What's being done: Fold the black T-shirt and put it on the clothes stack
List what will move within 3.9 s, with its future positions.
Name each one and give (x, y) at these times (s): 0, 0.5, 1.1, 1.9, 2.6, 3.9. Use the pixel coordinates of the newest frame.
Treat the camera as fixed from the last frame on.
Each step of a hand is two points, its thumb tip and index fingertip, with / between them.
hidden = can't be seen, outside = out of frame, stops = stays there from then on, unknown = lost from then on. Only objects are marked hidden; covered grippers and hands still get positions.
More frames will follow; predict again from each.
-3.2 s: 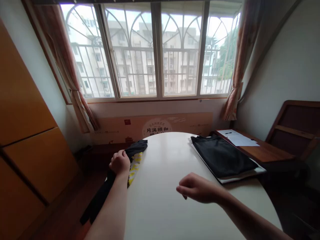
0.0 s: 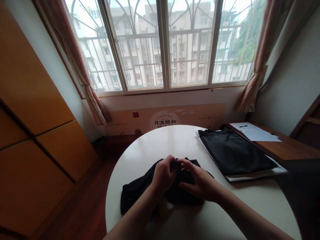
black printed T-shirt: (167, 187) (160, 184) (158, 184) (174, 154) (185, 177) (211, 169)
left hand: (175, 164)/(175, 166) (184, 172)/(184, 170) (183, 178)/(180, 174) (106, 115)/(100, 108) (142, 77)/(140, 73) (186, 110)/(187, 111)
right hand: (183, 182)/(178, 160) (185, 179)/(178, 160) (190, 174)/(183, 166) (244, 91)/(233, 87) (223, 126)/(211, 110) (249, 71)/(226, 78)

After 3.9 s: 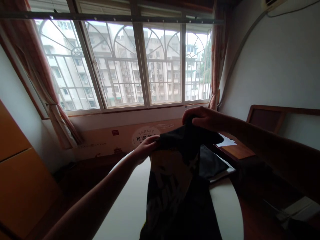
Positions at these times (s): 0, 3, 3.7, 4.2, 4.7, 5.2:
black printed T-shirt: (180, 183) (161, 195) (188, 207) (193, 200) (189, 194) (194, 192)
right hand: (192, 125)/(183, 126) (162, 179)/(159, 181) (206, 171)/(195, 164) (208, 150)/(206, 151) (204, 138)/(200, 137) (207, 130)/(206, 135)

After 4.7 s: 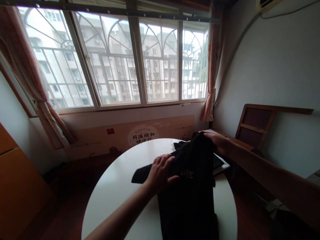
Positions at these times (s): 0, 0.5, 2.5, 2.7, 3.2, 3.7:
black printed T-shirt: (186, 190) (191, 189) (154, 173) (152, 176) (156, 184) (155, 196)
left hand: (176, 174)/(174, 157) (165, 154)/(167, 154) (101, 84)/(89, 86) (122, 115)/(114, 115) (136, 145)/(133, 142) (118, 180)/(120, 176)
right hand: (201, 135)/(196, 135) (203, 127)/(203, 132) (189, 68)/(200, 74) (170, 109)/(177, 110) (164, 139)/(164, 135) (186, 181)/(181, 177)

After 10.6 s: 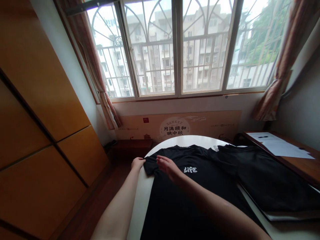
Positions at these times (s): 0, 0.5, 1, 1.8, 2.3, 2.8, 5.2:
right hand: (160, 162)/(156, 158) (174, 150)/(167, 150) (177, 150)/(166, 151) (170, 149)/(168, 149) unknown

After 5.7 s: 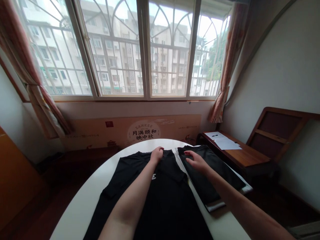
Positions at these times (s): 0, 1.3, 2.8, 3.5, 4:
black printed T-shirt: (150, 199) (153, 196) (151, 203) (149, 206) (149, 216)
left hand: (161, 151)/(165, 150) (169, 151)/(170, 145) (126, 161)/(121, 156) (134, 172)/(130, 165) (132, 172)/(129, 165)
right hand: (186, 159)/(183, 153) (178, 175)/(173, 166) (163, 160)/(164, 155) (158, 166)/(161, 159) (161, 164)/(162, 157)

